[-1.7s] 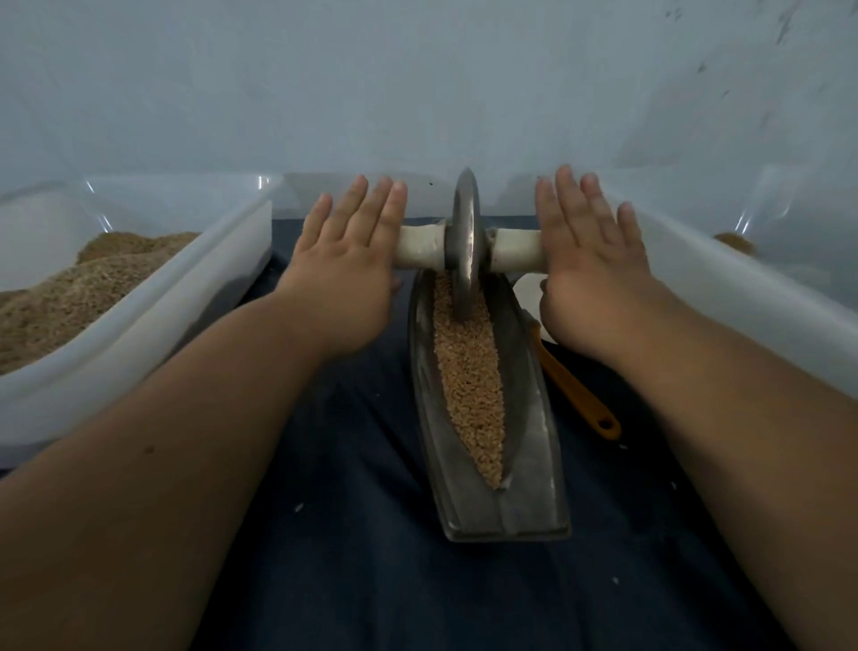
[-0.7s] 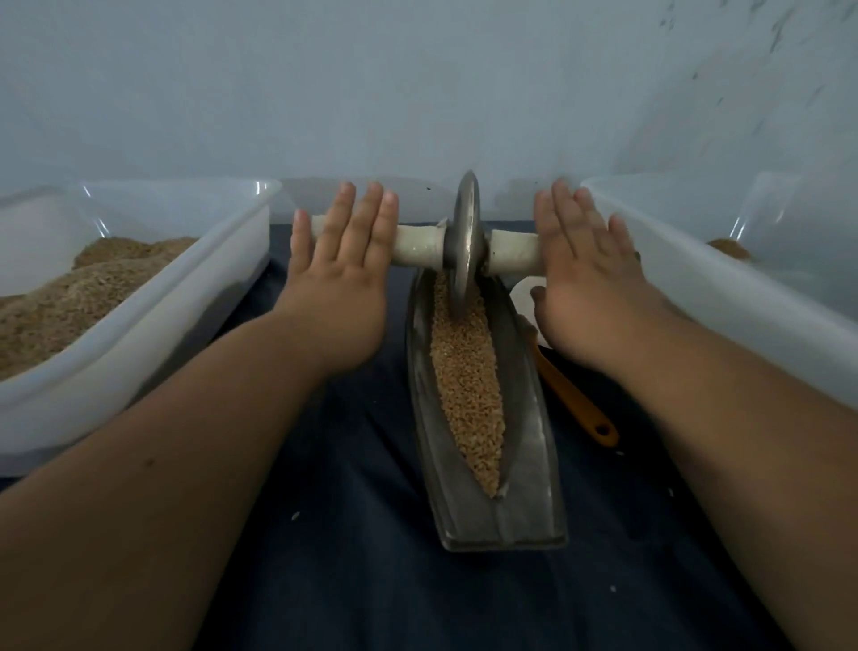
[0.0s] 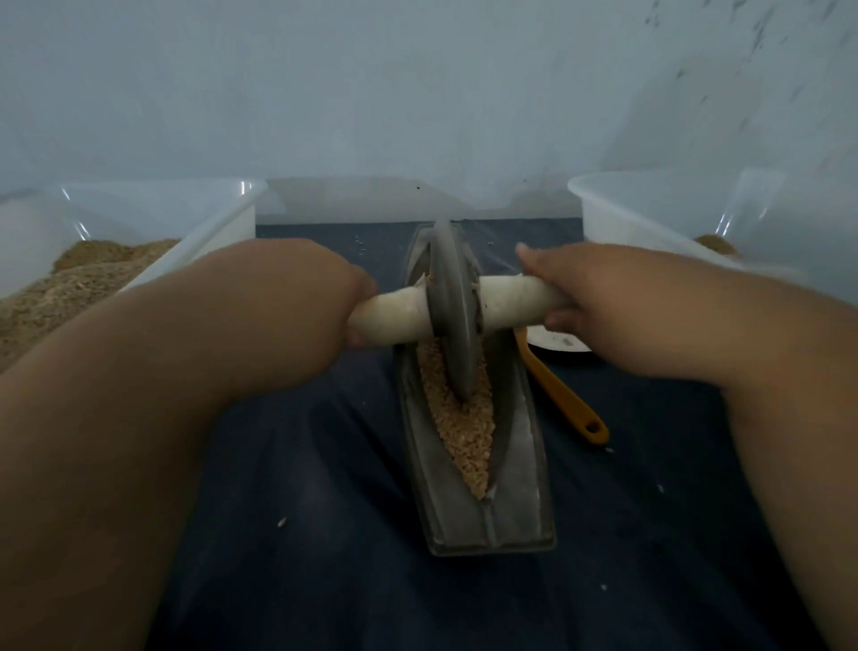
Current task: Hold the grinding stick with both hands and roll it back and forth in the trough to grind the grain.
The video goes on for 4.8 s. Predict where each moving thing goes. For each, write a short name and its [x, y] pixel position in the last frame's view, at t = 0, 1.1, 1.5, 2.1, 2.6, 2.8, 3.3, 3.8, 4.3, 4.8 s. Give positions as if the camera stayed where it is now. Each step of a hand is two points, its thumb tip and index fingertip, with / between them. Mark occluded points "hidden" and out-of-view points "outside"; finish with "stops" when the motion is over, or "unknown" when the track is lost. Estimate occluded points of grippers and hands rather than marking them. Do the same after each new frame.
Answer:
metal grinding wheel with white handles: [454, 307] [451, 273] [449, 303] [453, 268] [454, 320] [464, 327] [448, 271] [458, 326] [443, 282] [452, 315]
left hand: [359, 329]/[372, 305] [385, 299]/[374, 260] [397, 320]/[352, 317] [396, 269]/[373, 265] [396, 331]/[347, 343] [396, 342]/[361, 350] [398, 285]/[378, 263] [409, 325]/[365, 338] [399, 302]/[377, 283] [406, 343]/[371, 325]
right hand: [541, 313]/[509, 237] [521, 296]/[510, 240] [509, 306]/[527, 298] [512, 279]/[511, 228] [520, 331]/[513, 308] [529, 341]/[530, 328] [504, 275]/[503, 230] [526, 314]/[519, 326] [499, 280]/[497, 242] [512, 303]/[503, 302]

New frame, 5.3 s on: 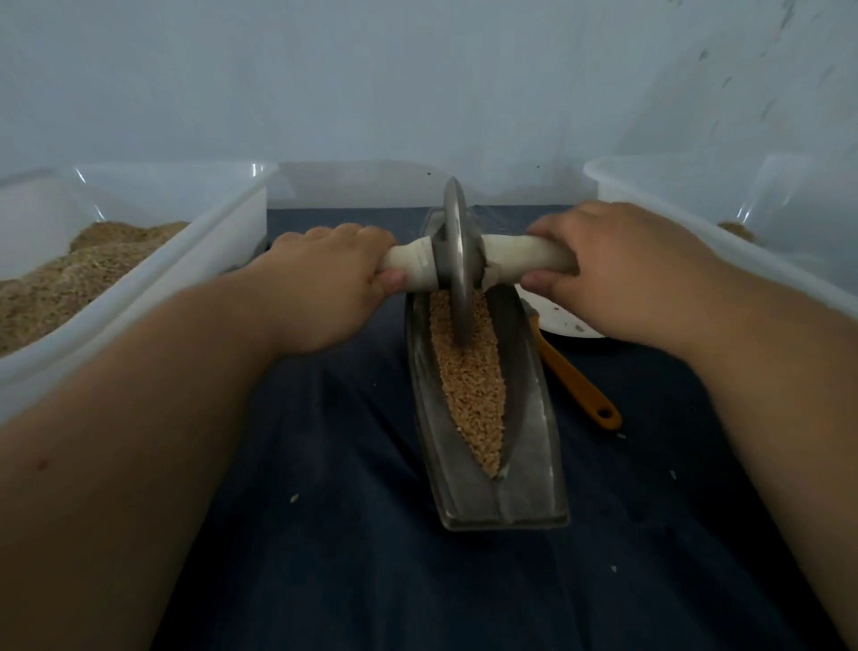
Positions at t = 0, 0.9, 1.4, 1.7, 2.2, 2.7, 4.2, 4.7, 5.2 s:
metal grinding wheel with white handles: [459, 260] [469, 253] [468, 279] [467, 245] [469, 314] [448, 250] [471, 299] [457, 262] [471, 274]
left hand: [406, 270]/[390, 272] [403, 271]/[389, 228] [406, 294]/[399, 274] [403, 258]/[395, 198] [401, 337]/[386, 331] [405, 274]/[392, 233] [423, 312]/[385, 306] [418, 280]/[395, 247] [433, 277]/[395, 272]
right hand: [516, 273]/[523, 239] [524, 253]/[515, 228] [527, 297]/[527, 286] [518, 263]/[519, 213] [546, 331]/[500, 301] [507, 254]/[497, 210] [519, 303]/[487, 257] [503, 266]/[494, 217] [518, 290]/[508, 257]

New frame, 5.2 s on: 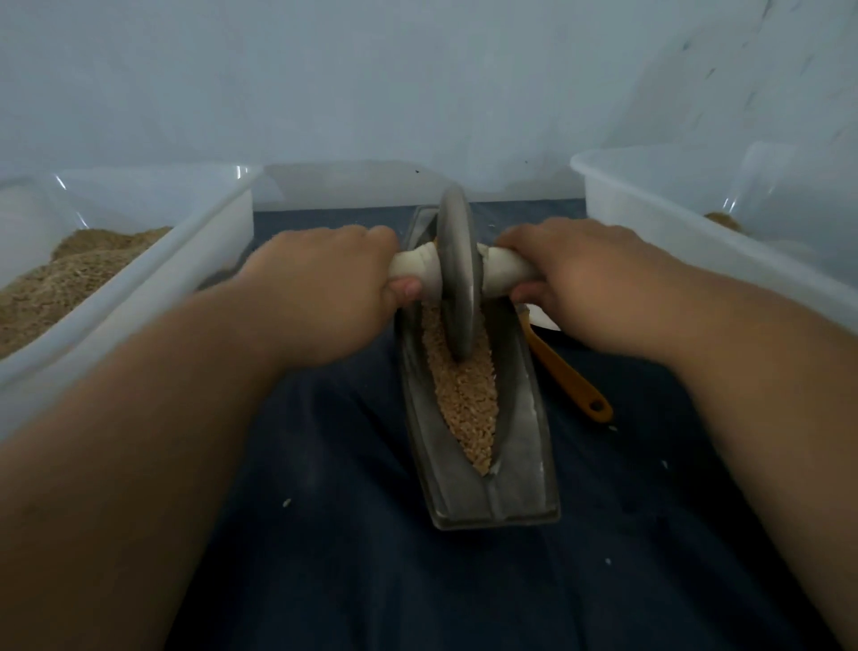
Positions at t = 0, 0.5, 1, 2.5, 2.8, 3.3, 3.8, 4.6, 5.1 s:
metal grinding wheel with white handles: [459, 271] [459, 296] [448, 247] [471, 319] [448, 251] [469, 319] [435, 252] [440, 255] [462, 314]
left hand: [420, 276]/[382, 271] [415, 308]/[378, 294] [410, 259]/[387, 231] [415, 322]/[384, 315] [411, 268]/[385, 241] [429, 314]/[383, 323] [404, 268]/[386, 237] [407, 256]/[380, 264] [408, 325]/[363, 328]
right hand: [506, 286]/[496, 253] [520, 310]/[490, 282] [500, 259]/[489, 203] [556, 325]/[502, 318] [493, 263]/[483, 201] [549, 319]/[498, 316] [484, 258]/[480, 204] [485, 273]/[477, 214] [528, 318]/[489, 281]

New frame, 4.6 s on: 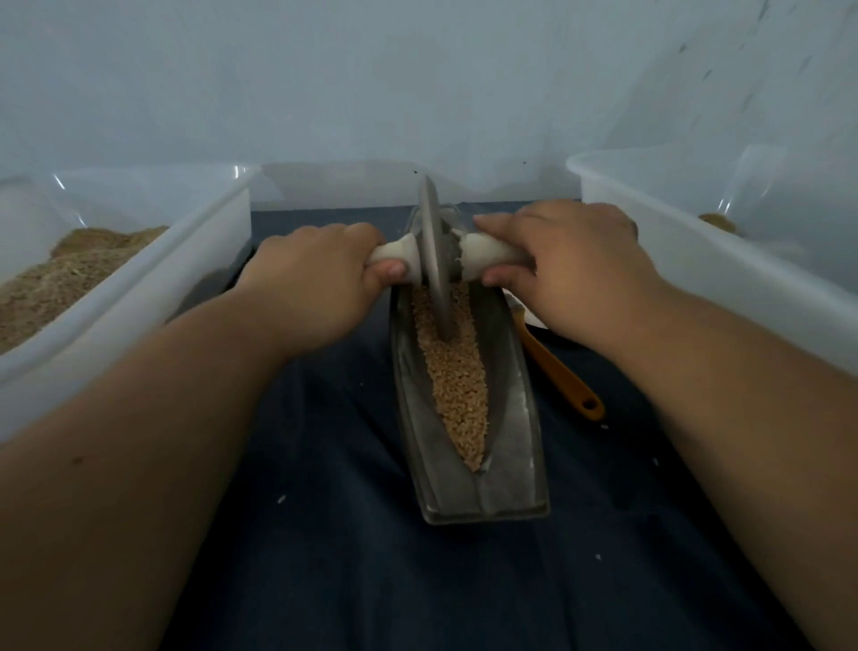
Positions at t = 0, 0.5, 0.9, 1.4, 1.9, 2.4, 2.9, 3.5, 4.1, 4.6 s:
metal grinding wheel with white handles: [436, 255] [455, 313] [446, 259] [452, 314] [429, 252] [454, 307] [441, 259] [450, 274] [464, 316] [449, 266]
left hand: [402, 256]/[376, 264] [400, 323]/[358, 327] [411, 271]/[383, 245] [401, 319]/[378, 324] [400, 267]/[378, 244] [411, 309]/[384, 319] [409, 259]/[381, 259] [368, 286]/[369, 258] [351, 355]/[346, 321] [375, 273]/[368, 261]
right hand: [480, 273]/[472, 214] [519, 317]/[482, 280] [491, 267]/[477, 218] [519, 307]/[481, 277] [472, 266]/[468, 215] [512, 321]/[481, 285] [476, 276]/[472, 218] [495, 285]/[481, 251] [560, 348]/[550, 324] [530, 278]/[535, 269]

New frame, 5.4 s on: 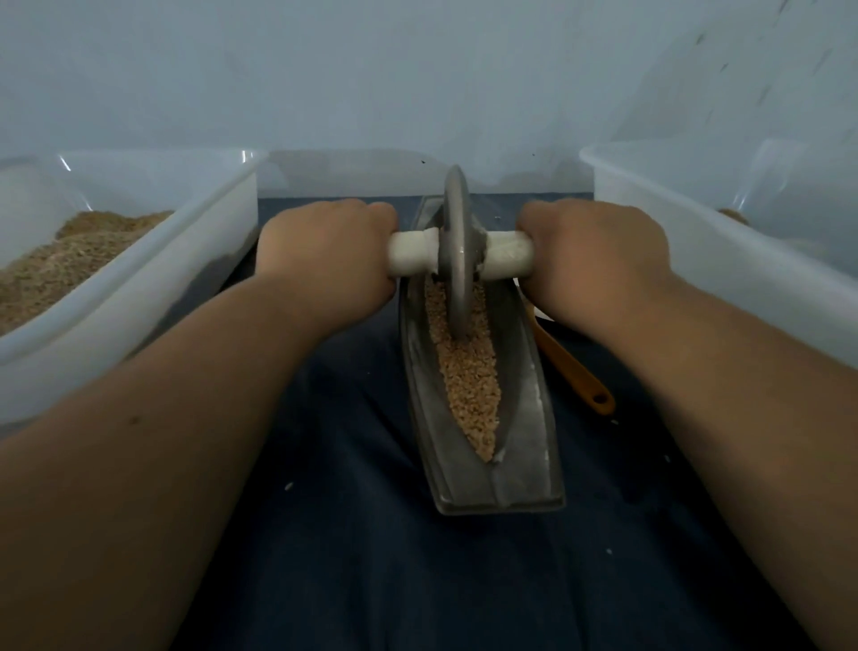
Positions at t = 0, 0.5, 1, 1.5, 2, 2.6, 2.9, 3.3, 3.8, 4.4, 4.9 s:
metal grinding wheel with white handles: [459, 252] [473, 311] [460, 265] [472, 295] [467, 290] [461, 263] [472, 296] [467, 284] [469, 283] [462, 260] [481, 314]
left hand: [392, 265]/[381, 249] [372, 372]/[360, 333] [391, 282]/[377, 263] [380, 332]/[371, 300] [392, 329]/[374, 299] [388, 281]/[371, 265] [383, 341]/[359, 306] [390, 319]/[373, 291] [393, 320]/[366, 290] [397, 275]/[378, 258] [381, 371]/[350, 342]
right hand: [542, 264]/[543, 251] [570, 343]/[582, 321] [530, 281]/[546, 269] [541, 322]/[551, 307] [532, 315]/[546, 299] [533, 275]/[536, 266] [534, 323]/[544, 304] [532, 306]/[543, 291] [537, 315]/[543, 298] [525, 275]/[542, 262] [566, 353]/[571, 330]

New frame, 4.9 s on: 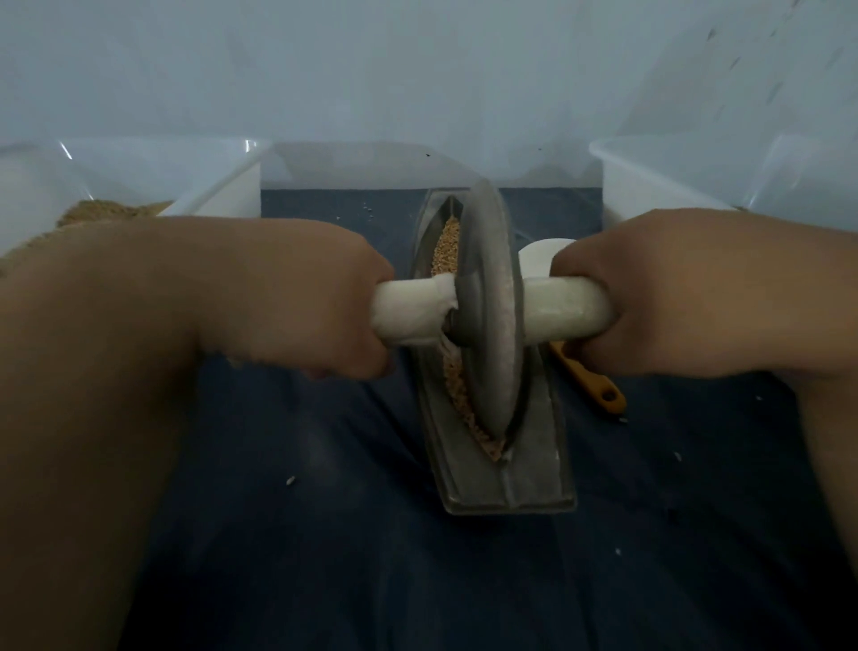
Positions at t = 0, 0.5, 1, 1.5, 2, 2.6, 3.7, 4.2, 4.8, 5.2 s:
metal grinding wheel with white handles: [488, 309] [467, 254] [485, 303] [465, 257] [482, 298] [473, 281] [486, 309] [471, 251] [474, 275] [469, 271]
left hand: [385, 365]/[353, 336] [399, 270]/[381, 253] [390, 356]/[376, 317] [394, 275]/[377, 259] [382, 346]/[376, 310] [393, 322]/[379, 293] [378, 360]/[363, 322] [402, 262]/[380, 248] [393, 293]/[378, 272] [393, 298]/[373, 277]
right hand: [574, 350]/[580, 327] [534, 271]/[547, 257] [555, 342]/[573, 326] [537, 271]/[541, 260] [547, 336]/[548, 310] [538, 315]/[550, 291] [584, 344]/[595, 329] [542, 265]/[544, 256] [550, 295]/[548, 282] [543, 293]/[558, 282]

